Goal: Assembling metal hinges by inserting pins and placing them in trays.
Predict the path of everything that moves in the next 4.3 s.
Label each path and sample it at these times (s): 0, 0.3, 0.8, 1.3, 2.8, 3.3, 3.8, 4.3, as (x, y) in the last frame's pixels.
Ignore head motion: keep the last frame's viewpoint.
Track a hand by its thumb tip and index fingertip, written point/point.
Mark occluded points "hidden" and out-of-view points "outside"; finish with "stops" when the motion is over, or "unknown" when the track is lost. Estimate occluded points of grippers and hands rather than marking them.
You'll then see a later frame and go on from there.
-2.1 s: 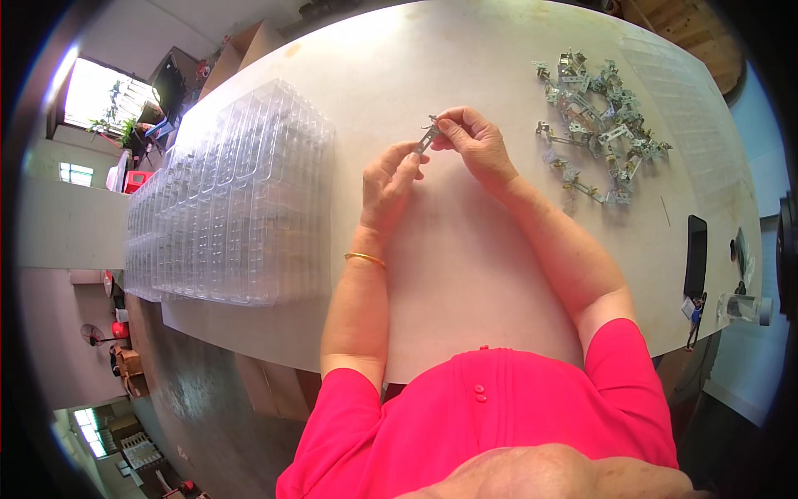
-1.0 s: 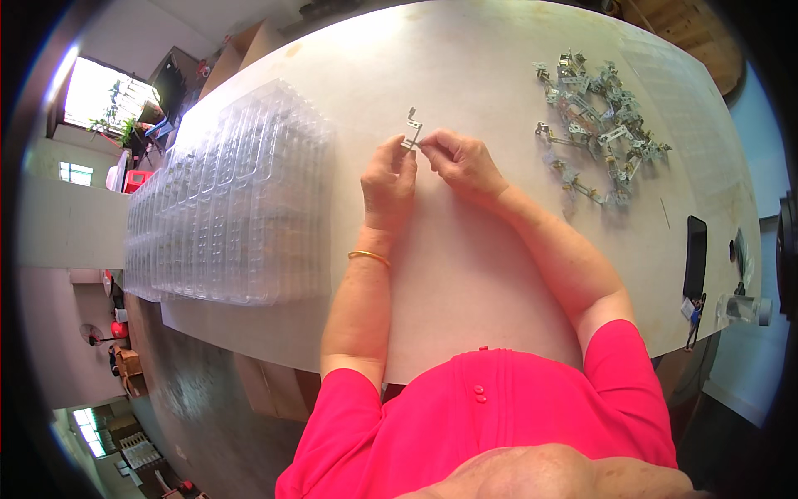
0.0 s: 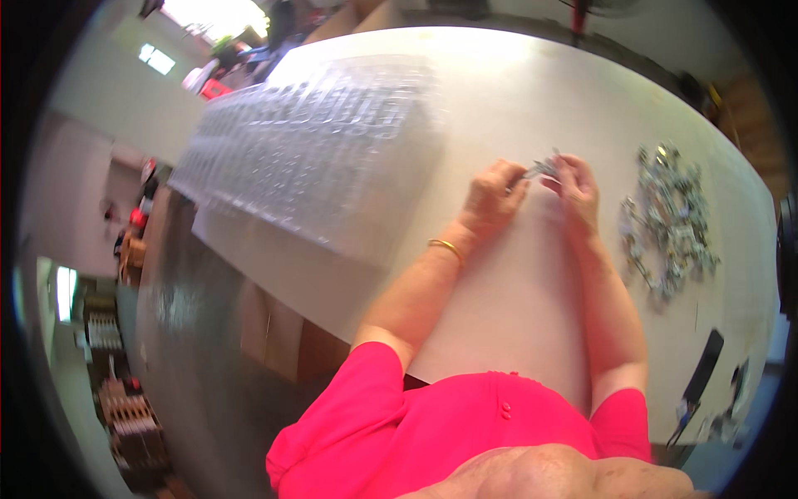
metal hinge bracket: (536, 171) (539, 155) (345, 116) (260, 145) hidden hidden hidden hidden
thin metal pin: (556, 153) (558, 149) (562, 152) (550, 157) (513, 162) (506, 162) (500, 160) (562, 143)
metal hinge bracket: (624, 257) (624, 257) (624, 257) (624, 257) (624, 257) (622, 235) (605, 221) (516, 170)
left hand: (524, 182)/(522, 174) (527, 170)/(523, 162) (341, 144)/(332, 134) (256, 153)/(253, 155) (567, 225)/(574, 223) (622, 281)/(616, 261) (609, 217)/(594, 210) (502, 179)/(495, 188)
right hand: (561, 160)/(555, 157) (567, 157)/(562, 154) (566, 159)/(561, 156) (554, 162)/(548, 160) (524, 167)/(523, 163) (515, 166)/(514, 161) (510, 167)/(510, 159) (558, 147)/(552, 147)

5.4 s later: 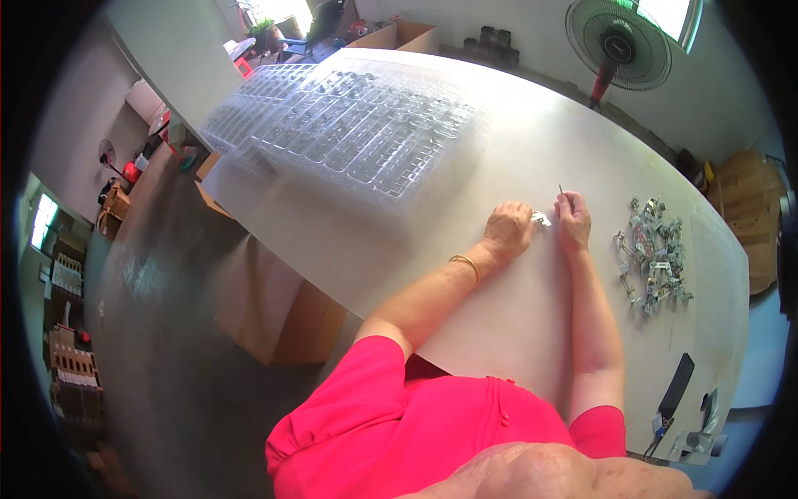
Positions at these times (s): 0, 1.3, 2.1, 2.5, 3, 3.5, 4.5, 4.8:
thin metal pin: (561, 191) (557, 193) (556, 192) (547, 192) (530, 203) (533, 206) (542, 200) (533, 203)
metal hinge bracket: (536, 218) (529, 202) (527, 200) (519, 192) (523, 194) stops
left hand: (534, 223)/(528, 216) (525, 205)/(521, 209) (522, 204)/(519, 209) (507, 196)/(508, 202) (509, 200)/(509, 207) (511, 204)/(510, 211) (509, 198)/(514, 205) (508, 199)/(513, 204)
right hand: (561, 195)/(558, 197) (557, 197)/(556, 199) (556, 197)/(555, 198) (550, 199)/(547, 199) (534, 211)/(532, 211) (538, 215)/(538, 211) (544, 207)/(541, 209) (537, 210)/(534, 214)

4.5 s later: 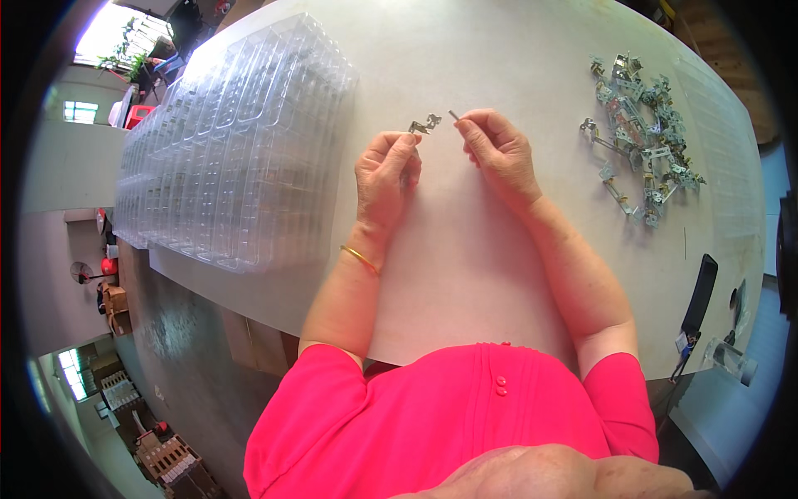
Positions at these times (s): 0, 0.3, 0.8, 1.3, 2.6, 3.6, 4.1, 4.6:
thin metal pin: (455, 116) (444, 124) (437, 124) (464, 114) (443, 122) (434, 126) (456, 109) (441, 125)
metal hinge bracket: (420, 127) (419, 126) (439, 139) (455, 155) (413, 126) (430, 137) (427, 133) (418, 127)
left hand: (407, 136)/(418, 140) (406, 137)/(417, 139) (427, 146)/(429, 147) (443, 160)/(445, 166) (402, 135)/(420, 134) (425, 145)/(425, 144) (417, 137)/(428, 144) (404, 135)/(420, 139)
right hand: (461, 124)/(459, 128) (453, 132)/(453, 137) (463, 134)/(446, 133) (469, 120)/(462, 126) (452, 128)/(446, 134) (445, 137)/(445, 137) (460, 122)/(458, 123) (450, 134)/(451, 134)

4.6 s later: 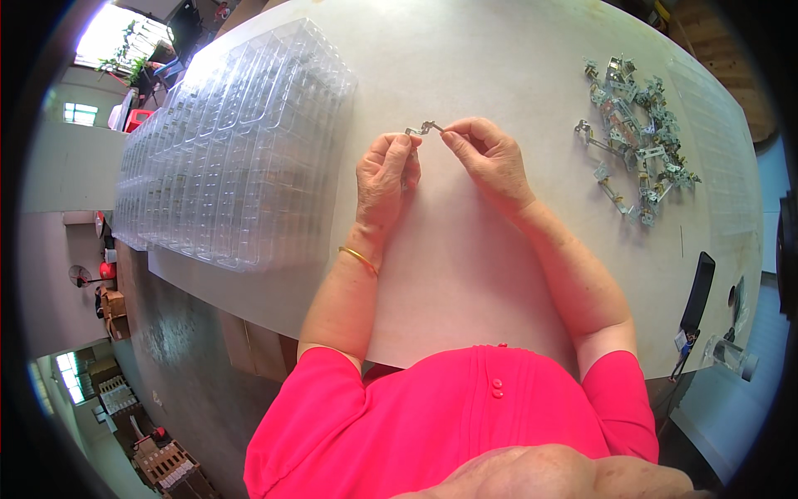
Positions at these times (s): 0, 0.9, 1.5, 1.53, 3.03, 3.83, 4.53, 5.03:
thin metal pin: (439, 128) (443, 132) (443, 129) (444, 128) (430, 148) (457, 107) (491, 115) (468, 116)
metal hinge bracket: (416, 131) (449, 151) (438, 146) (438, 146) (428, 126) (446, 133) (422, 146) (165, 108)
left hand: (403, 138)/(418, 143) (436, 155)/(434, 156) (436, 155)/(433, 145) (434, 155)/(432, 144) (429, 153)/(418, 123) (444, 158)/(429, 139) (392, 178)/(384, 163) (164, 118)/(165, 118)
right hand: (447, 138)/(449, 138) (460, 129)/(445, 135) (453, 131)/(445, 134) (455, 130)/(446, 133) (443, 152)/(441, 149) (469, 115)/(461, 113) (483, 115)/(475, 112) (475, 122)/(469, 119)

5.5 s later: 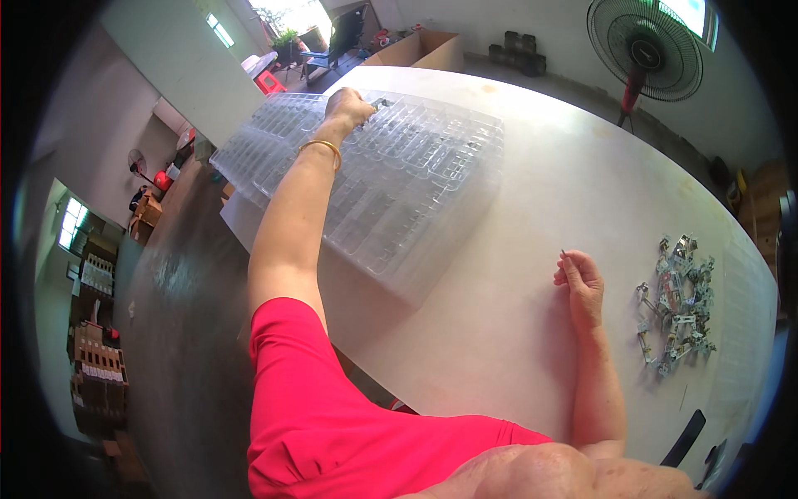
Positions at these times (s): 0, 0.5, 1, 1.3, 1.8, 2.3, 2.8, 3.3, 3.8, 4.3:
thin metal pin: (564, 253) (561, 254) (563, 251) (560, 252) hidden hidden hidden (521, 320) (588, 263) (588, 267)
metal hinge bracket: (645, 347) (645, 347) (645, 347) (645, 347) (645, 347) (645, 352) (657, 324) (590, 260) (572, 256) (572, 258)
left hand: (370, 110)/(363, 110) (371, 113)/(362, 113) (538, 332)/(480, 317) outside/(432, 422) (612, 414)/(569, 391) (635, 341)/(642, 335) (642, 328)/(641, 326) (586, 265)/(581, 259) (569, 268)/(569, 250) (567, 270)/(569, 254)
right hand: (567, 259)/(563, 255) (565, 259)/(560, 256) (567, 257)/(562, 253) (563, 256)/(559, 253) (546, 304)/(541, 294) (535, 316)/(530, 307) (521, 312)/(514, 305) (532, 327)/(528, 324) (592, 276)/(587, 273) (589, 279)/(587, 273)

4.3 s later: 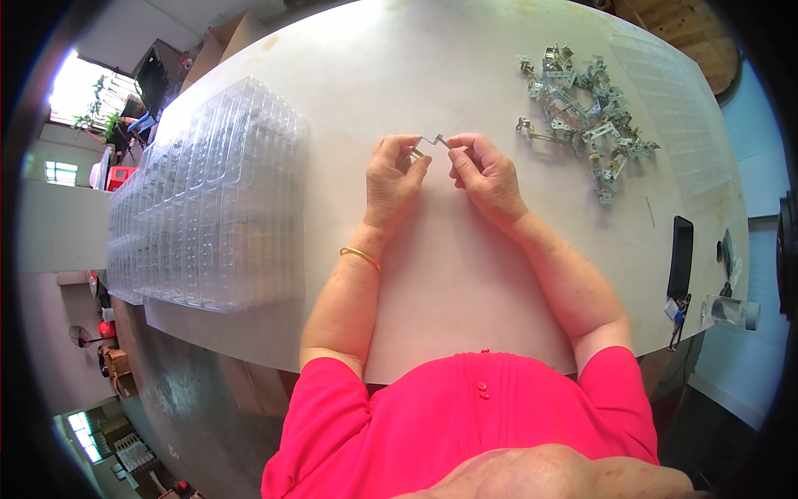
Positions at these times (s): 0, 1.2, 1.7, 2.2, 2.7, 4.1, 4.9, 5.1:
thin metal pin: (445, 142) (463, 134) (446, 143) (448, 145) (454, 144) (462, 160) (437, 152) (438, 151)
metal hinge bracket: (421, 145) (425, 148) (420, 144) (429, 149) (437, 154) (433, 143) (423, 149) (422, 150)
left hand: (427, 158)/(418, 141) (430, 164)/(424, 147) (426, 159)/(418, 142) (431, 164)/(425, 146) (436, 169)/(435, 150) (421, 151)/(423, 129) (415, 151)/(423, 158) (415, 151)/(421, 159)
right hand: (453, 154)/(449, 148) (464, 144)/(463, 144) (454, 152)/(452, 155) (459, 151)/(452, 148) (462, 145)/(451, 149) (468, 142)/(459, 146) (447, 155)/(442, 161) (448, 157)/(443, 163)

